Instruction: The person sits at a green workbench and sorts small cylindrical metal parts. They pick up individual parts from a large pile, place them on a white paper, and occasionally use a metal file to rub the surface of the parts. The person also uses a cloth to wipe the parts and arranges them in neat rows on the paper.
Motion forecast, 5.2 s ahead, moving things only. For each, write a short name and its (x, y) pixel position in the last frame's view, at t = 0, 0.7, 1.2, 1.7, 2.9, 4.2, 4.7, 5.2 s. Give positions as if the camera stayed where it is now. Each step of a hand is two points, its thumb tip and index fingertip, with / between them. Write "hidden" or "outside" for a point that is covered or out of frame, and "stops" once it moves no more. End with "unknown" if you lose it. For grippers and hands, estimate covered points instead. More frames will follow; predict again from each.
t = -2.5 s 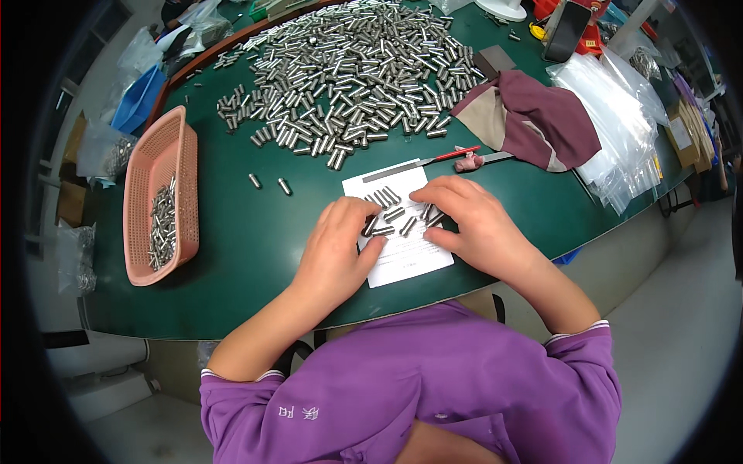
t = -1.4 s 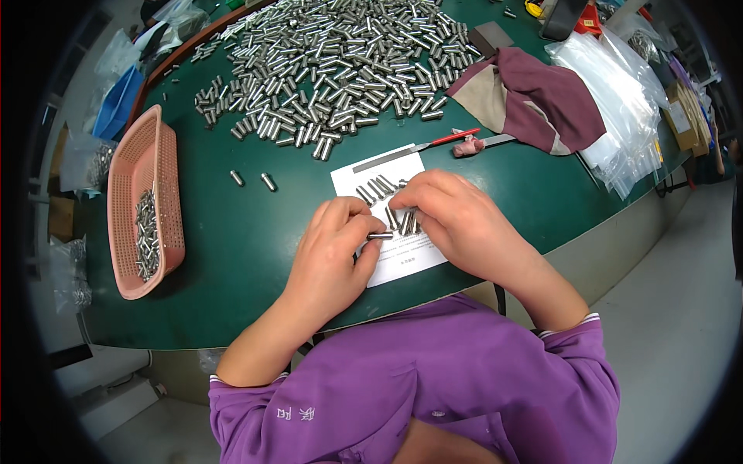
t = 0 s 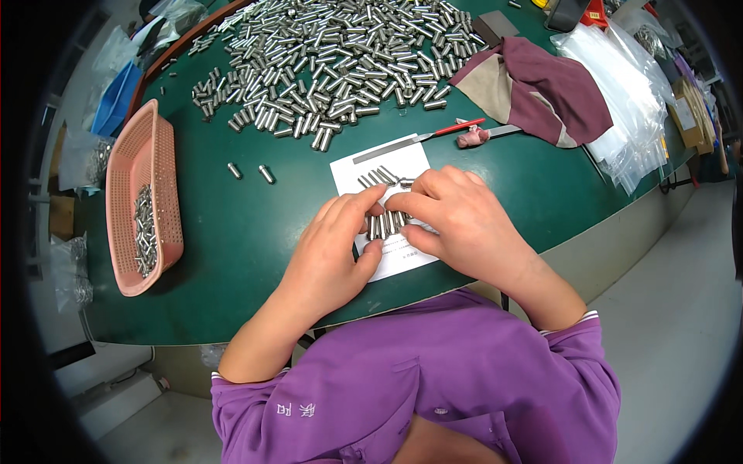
left hand: (373, 243)/(384, 194) (380, 247)/(382, 231) (377, 248)/(390, 202) (374, 248)/(379, 182) (373, 246)/(380, 179) (356, 241)/(371, 173) (335, 231)/(352, 166) (341, 232)/(354, 166)
right hand: (414, 232)/(401, 209) (420, 231)/(399, 208) (418, 238)/(402, 206) (421, 241)/(401, 199) (438, 229)/(417, 198) (434, 234)/(434, 217) (424, 243)/(423, 227) (426, 245)/(423, 226)

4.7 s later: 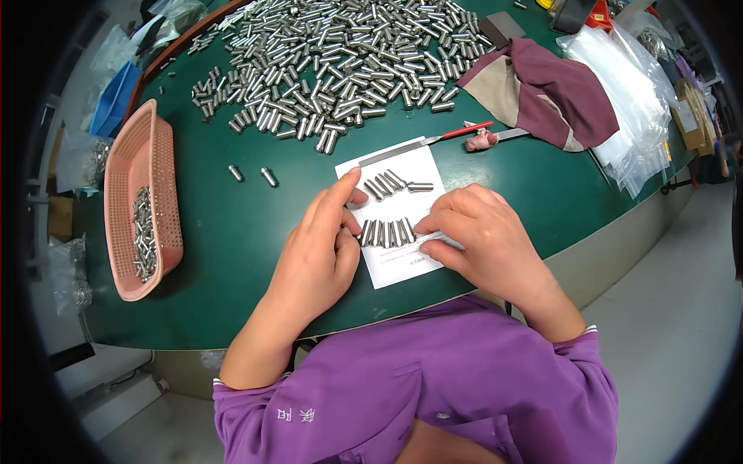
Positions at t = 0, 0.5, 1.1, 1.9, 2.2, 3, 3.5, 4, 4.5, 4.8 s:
flat metal file with red handle: (425, 142) (425, 142) (425, 142) (415, 145) (416, 132) (422, 183) (396, 193) (392, 186) (371, 192) (455, 142)
cylindrical steel pin: (373, 233) (373, 233) (373, 233) (360, 202) (355, 196) (364, 199) (360, 195) (357, 196) (355, 199) (348, 209)
left hand: (340, 236)/(358, 170) (346, 237)/(360, 170) (372, 251)/(380, 197) (363, 217)/(354, 186) (362, 211)/(352, 179) (371, 217)/(361, 184) (362, 212)/(356, 181) (361, 212)/(355, 179) (354, 212)/(346, 180) (341, 229)/(342, 196)
right hand: (431, 248)/(430, 232) (433, 251)/(430, 231) (437, 249)/(433, 230) (430, 141)/(432, 131) (434, 134)/(439, 130) (438, 178)/(446, 176) (413, 189)/(422, 187) (411, 180)/(421, 180) (396, 180)/(403, 178) (475, 148)/(476, 143)

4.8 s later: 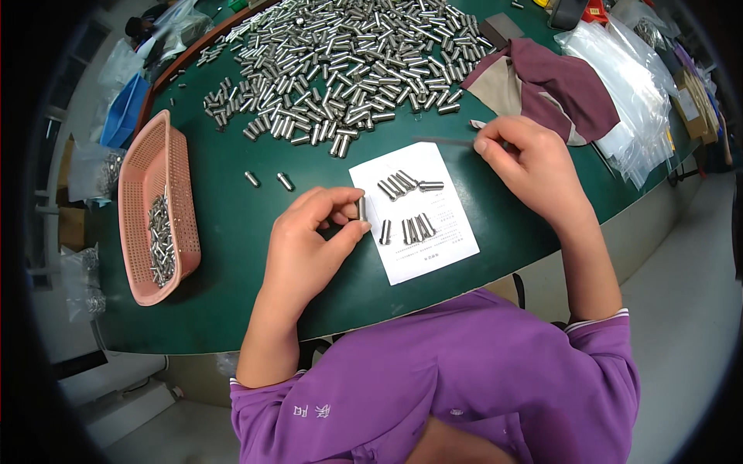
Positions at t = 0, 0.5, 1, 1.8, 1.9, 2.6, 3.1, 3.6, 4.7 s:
flat metal file with red handle: (462, 142) (437, 152) (437, 152) (437, 152) (437, 152) (437, 152) (435, 146) (437, 201) (394, 207)
cylindrical steel pin: (385, 232) (385, 232) (385, 232) (385, 232) (385, 232) (406, 222) (397, 209) (394, 204) (390, 205)
cylindrical steel pin: (362, 209) (382, 233) (403, 231) (408, 230) (407, 230) hidden hidden hidden (395, 231)
cylindrical steel pin: (427, 225) (427, 225) (440, 216) (443, 215) stops
left hand: (356, 229)/(356, 197) (375, 255)/(378, 210) (389, 259)/(388, 192) (390, 261)/(395, 194) (390, 262)/(395, 194) (401, 240)/(404, 202) (399, 229)/(400, 196) (399, 224)/(397, 193) (393, 217)/(393, 182)
right hand: (482, 147)/(483, 142) (463, 200)/(455, 192) (458, 244)/(455, 213) (460, 239)/(456, 211) (456, 240)/(449, 211) (418, 234)/(405, 205) (450, 145)/(452, 136) (452, 197)/(451, 193) (419, 201)/(426, 184)

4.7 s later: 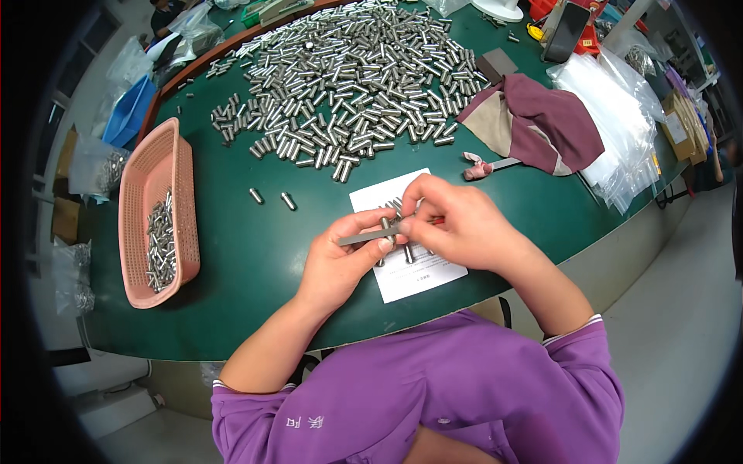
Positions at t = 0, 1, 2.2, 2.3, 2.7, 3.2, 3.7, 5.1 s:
flat metal file with red handle: (390, 231) (449, 182) stops
cylindrical steel pin: (387, 229) (362, 239) (387, 252) (393, 252) (393, 252) (393, 252) (393, 252) (375, 250)
cylindrical steel pin: (437, 237) (437, 237) (428, 249) (429, 243) (431, 252) (432, 240) (434, 243) (412, 254)
left hand: (389, 240)/(390, 208) (356, 254)/(358, 227) (390, 274)/(390, 210) (391, 274)/(394, 211) (393, 274)/(396, 210) (396, 276)/(400, 210) (397, 277)/(399, 210) (349, 248)/(360, 190)
right hand: (413, 226)/(420, 210) (462, 220)/(458, 208) (437, 266)/(430, 245) (441, 263)/(435, 239) (438, 265)/(426, 243) (437, 263)/(426, 236) (437, 261)/(428, 237) (450, 243)/(451, 238)

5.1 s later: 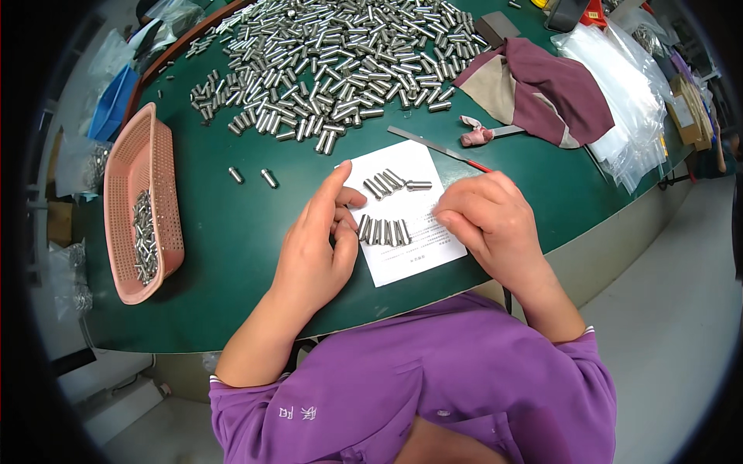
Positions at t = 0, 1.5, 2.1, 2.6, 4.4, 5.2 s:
cylindrical steel pin: (363, 229) (401, 227) (401, 227) (401, 227) (386, 230) (379, 230)
cylindrical steel pin: (405, 232) (405, 232) hidden hidden (426, 220) (421, 222)
left hand: (337, 226)/(346, 163) (375, 244)/(379, 176) (384, 251)/(376, 170) (385, 251)/(370, 164) (360, 233)/(359, 161) (360, 230)/(356, 163)
right hand: (447, 219)/(448, 214) (455, 203)/(447, 188) (425, 228)/(413, 210) (446, 207)/(434, 191) (446, 234)/(445, 220) (442, 239)/(442, 224)

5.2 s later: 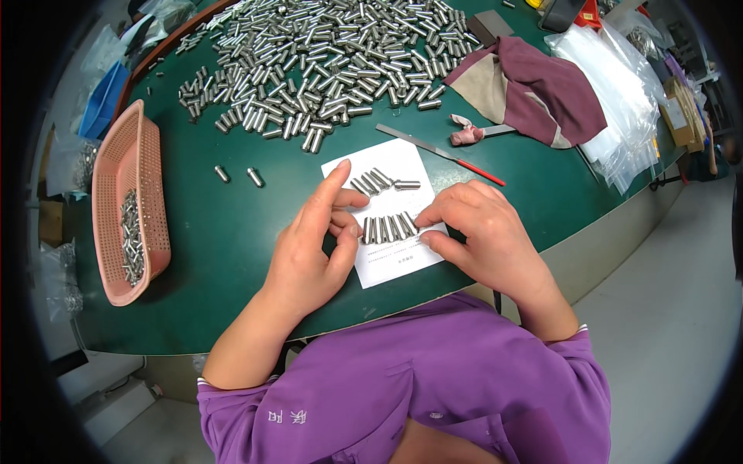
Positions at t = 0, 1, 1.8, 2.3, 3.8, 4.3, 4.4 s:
flat metal file with red handle: (440, 152) (440, 152) (440, 152) (440, 152) (405, 195) (406, 194) (383, 202)
cylindrical steel pin: (375, 231) (375, 231) (375, 231) (375, 231) (363, 205) stops
cylindrical steel pin: (410, 223) (412, 229) (417, 219) (423, 216) (423, 216) (423, 216) hidden
left hand: (347, 231)/(344, 162) (349, 230)/(353, 164) (353, 234)/(355, 166) (371, 252)/(364, 169) (362, 220)/(359, 187) stops
right hand: (431, 239)/(431, 224) (425, 254)/(401, 217) (432, 252)/(414, 206) (440, 241)/(425, 196) (429, 194)/(427, 189) (432, 193)/(429, 189) (414, 195)/(412, 191)

